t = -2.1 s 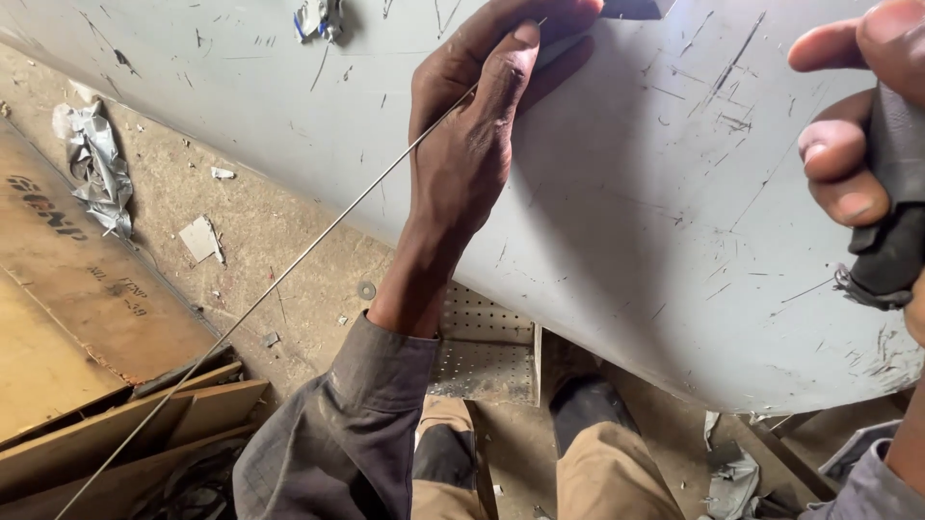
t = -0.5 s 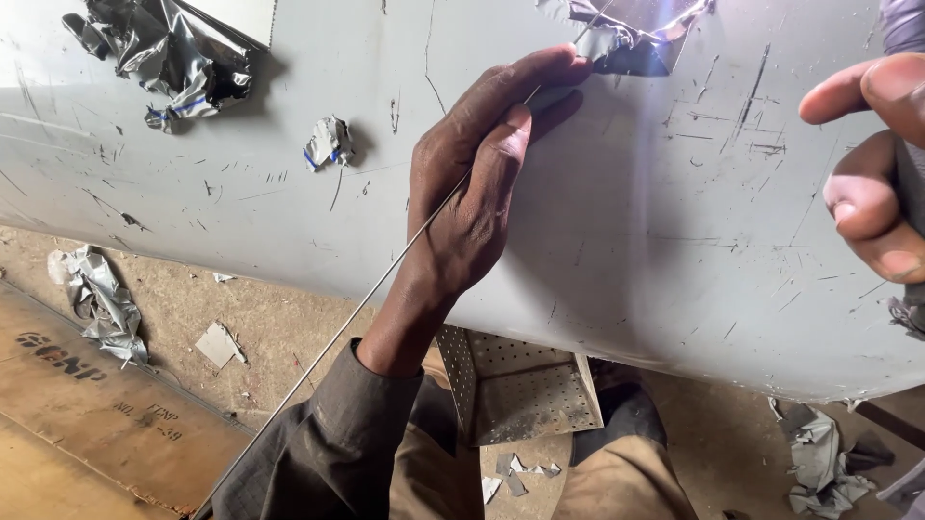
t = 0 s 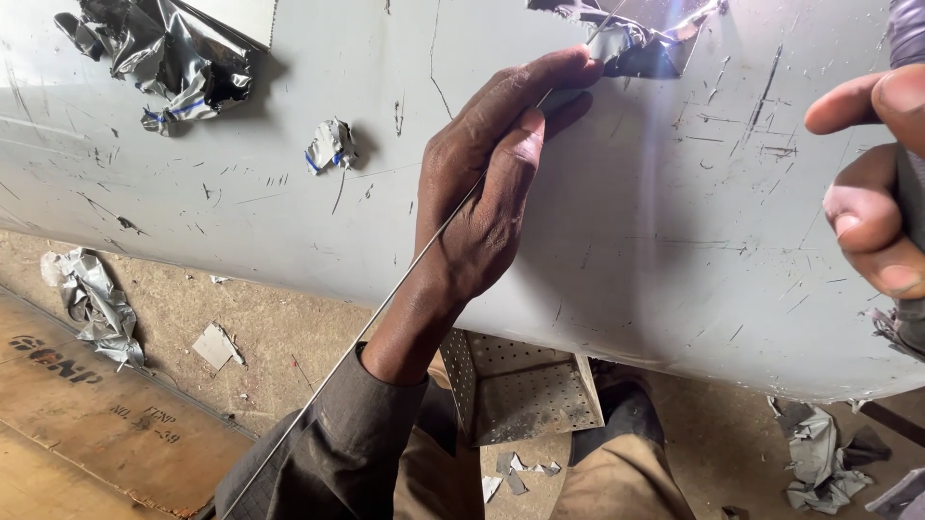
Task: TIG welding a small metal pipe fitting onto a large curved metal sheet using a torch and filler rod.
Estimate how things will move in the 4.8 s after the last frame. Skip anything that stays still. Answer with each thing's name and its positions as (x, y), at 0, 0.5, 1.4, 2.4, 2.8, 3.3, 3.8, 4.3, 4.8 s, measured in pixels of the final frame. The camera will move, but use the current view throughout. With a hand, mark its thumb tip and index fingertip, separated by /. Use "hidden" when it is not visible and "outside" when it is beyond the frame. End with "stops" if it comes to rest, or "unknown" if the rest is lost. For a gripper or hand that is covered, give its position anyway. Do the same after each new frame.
thin metal filler rod: (422, 253) (423, 255) (393, 237) (365, 218) (364, 216) (361, 205) (364, 199) (345, 188) (338, 184)
black tape-wrapped TIG torch: (912, 159) (896, 166) (872, 91) (838, 97) (832, 100) (820, 101) (810, 96) (799, 104) (779, 114)
left hand: (531, 116)/(580, 60) (531, 117)/(580, 66) (518, 91)/(572, 65) (487, 90)/(557, 40) (487, 91)/(556, 37) (483, 79)/(552, 29) (482, 74)/(545, 33) (476, 56)/(535, 28) (470, 50)/(530, 23)
right hand: (895, 80)/(818, 127) (884, 105)/(814, 135) (833, 113)/(776, 144) (792, 121)/(742, 157) (782, 132)/(732, 159) (768, 140)/(719, 166) (768, 130)/(721, 158) (752, 141)/(707, 161) (725, 148)/(686, 166)

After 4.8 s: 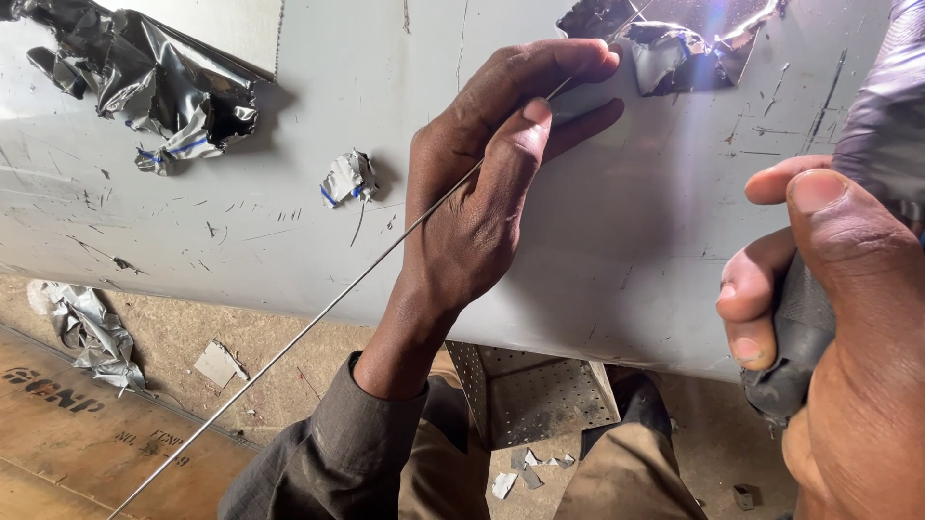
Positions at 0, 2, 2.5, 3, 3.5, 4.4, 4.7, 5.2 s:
thin metal filler rod: (384, 256) (198, 293) (163, 341) (170, 375) (205, 294) (346, 89) (376, 66) (386, 89)
black tape-wrapped TIG torch: (882, 152) hidden hidden outside (744, 284) (760, 166) (761, 162) (757, 170)
left hand: (534, 100)/(601, 65) (404, 140)/(470, 116) (407, 161)/(483, 134) (412, 183)/(484, 160) (383, 160)/(456, 124) (446, 6)/(523, 1) outside (492, 24)/outside

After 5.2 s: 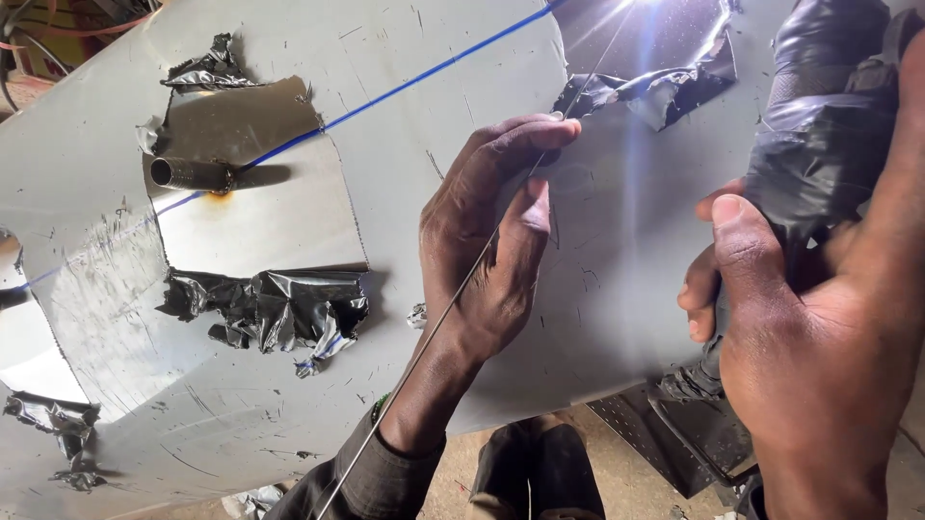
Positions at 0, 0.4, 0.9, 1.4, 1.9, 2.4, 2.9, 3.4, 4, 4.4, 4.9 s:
thin metal filler rod: (478, 261) (473, 260) (475, 259) (475, 257) (474, 253) (472, 253) (470, 251) (465, 253) (464, 254) (456, 253) (451, 256)
black tape-wrapped TIG torch: (819, 162) (812, 161) (809, 166) (809, 164) (811, 162) (808, 161) (813, 163) (798, 167) (792, 166) (787, 168) (769, 175)
left hand: (533, 181)/(569, 139) (523, 176)/(569, 124) (526, 175)/(566, 125) (525, 169)/(564, 132) (521, 170)/(563, 130) (523, 168)/(560, 126) (521, 170)/(558, 127) (510, 169)/(556, 126) (516, 164)/(552, 140) (512, 165)/(547, 134) (507, 165)/(544, 130)
right hand: (741, 209)/(906, 47) (742, 204)/(863, 83) (740, 204)/(849, 87) (737, 201)/(814, 116) (741, 206)/(812, 119) (739, 202)/(781, 152) (742, 201)/(759, 201) (734, 208)/(773, 182) (721, 211)/(802, 114) (719, 207)/(765, 200) (692, 222)/(823, 99)

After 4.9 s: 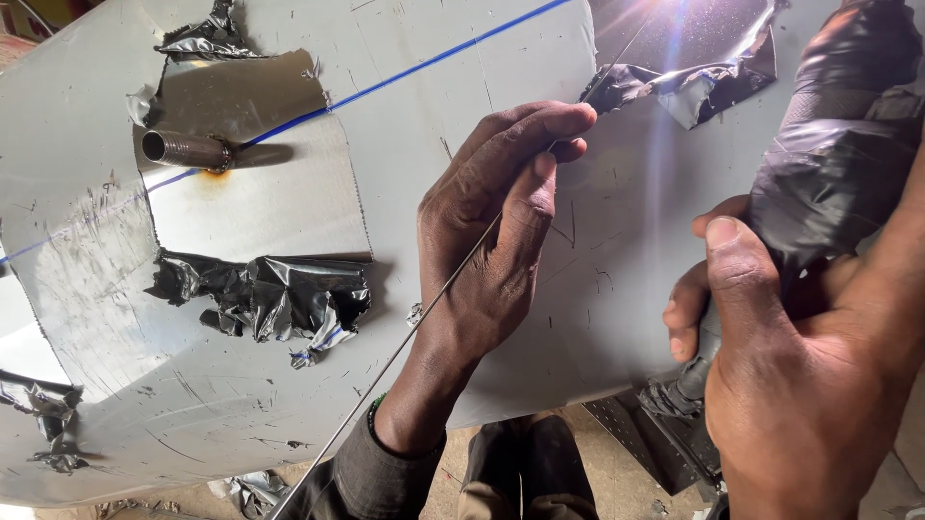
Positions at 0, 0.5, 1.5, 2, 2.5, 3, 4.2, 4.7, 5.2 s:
thin metal filler rod: (471, 254) (423, 244) (333, 220) (326, 197) (334, 182) (327, 161) (250, 119) (125, 124) (146, 97)
black tape-wrapped TIG torch: (824, 185) (807, 184) (750, 191) (735, 187) (727, 176) (725, 172) (691, 172) (654, 163) (647, 148)
left hand: (539, 159)/(582, 122) (505, 143)/(563, 94) (441, 113)/(508, 80) (418, 102)/(494, 75) (429, 91)/(487, 80) (420, 77)/(494, 58) (386, 40)/(453, 37) (324, 22)/(378, 21) (323, 2)/(400, 7)
right hand: (734, 231)/(893, 104) (717, 225)/(879, 111) (673, 212)/(695, 229) (663, 204)/(698, 220) (649, 198)/(685, 201) (637, 199)/(843, 88) (611, 188)/(707, 145) (571, 180)/(788, 74) (574, 166)/(628, 162)

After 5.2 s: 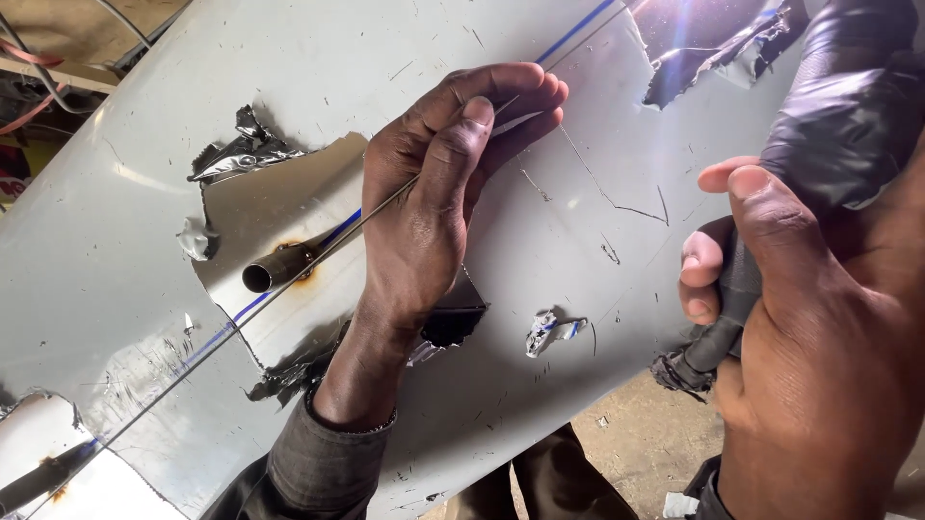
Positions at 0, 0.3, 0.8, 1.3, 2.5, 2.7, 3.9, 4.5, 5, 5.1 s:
thin metal filler rod: (325, 251) (319, 251) (283, 194) (237, 193) (245, 199) (248, 196) (285, 166) (296, 162) (295, 154) (296, 152)
black tape-wrapped TIG torch: (835, 142) (823, 145) (812, 149) (768, 155) (736, 150) (725, 143) (696, 135) (680, 130) (655, 128) (652, 125)
left hand: (478, 106)/(542, 85) (481, 105)/(541, 77) (476, 70)/(512, 69) (427, 74)/(495, 52) (431, 65)/(497, 48) (425, 60)/(491, 46) (426, 52)/(491, 37) (429, 49)/(490, 32) (422, 44)/(485, 28) (422, 43)/(485, 29)
right hand: (756, 175)/(805, 155) (742, 177)/(844, 110) (737, 175)/(803, 133) (691, 177)/(883, 83) (664, 167)/(858, 84) (640, 174)/(855, 70) (623, 130)/(811, 79) (604, 135)/(799, 75) (574, 137)/(783, 72) (574, 134)/(786, 63)

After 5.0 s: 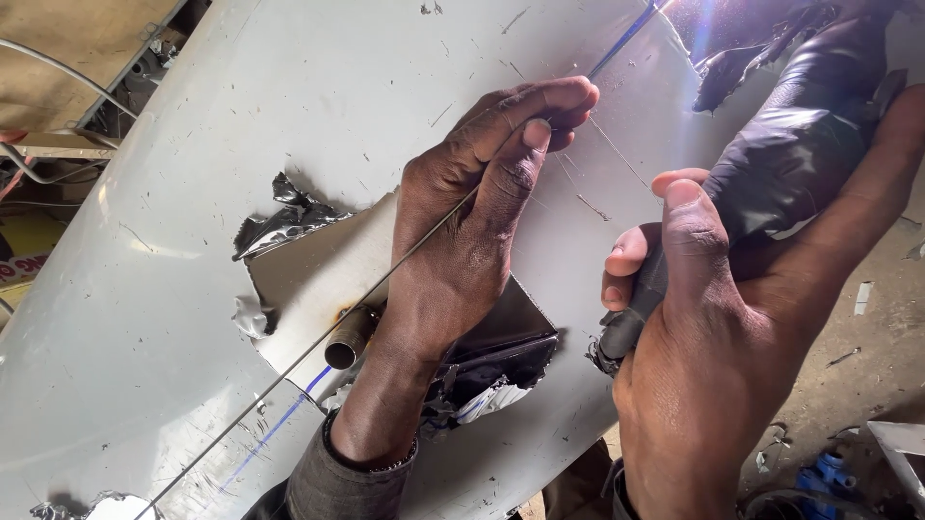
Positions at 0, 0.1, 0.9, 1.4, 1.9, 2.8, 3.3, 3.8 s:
thin metal filler rod: (405, 257) (405, 255) (405, 244) (410, 243) (411, 239) (416, 214) (417, 196) (411, 195)
black tape-wrapped TIG torch: (778, 173) (775, 171) (765, 165) (762, 170) (749, 163) (713, 156) (705, 152) (700, 143)
left hand: (536, 132)/(585, 98) (537, 132)/(584, 98) (534, 121)/(584, 87) (536, 117)/(589, 80) (530, 113)/(581, 78) (516, 96)/(570, 67) (512, 81)/(567, 53) (508, 82)/(564, 52)
right hand: (697, 196)/(908, 102) (695, 192)/(916, 95) (672, 177)/(897, 78) (679, 185)/(889, 115) (674, 164)/(877, 109) (634, 153)/(825, 121) (634, 145)/(828, 123) (616, 144)/(812, 131)

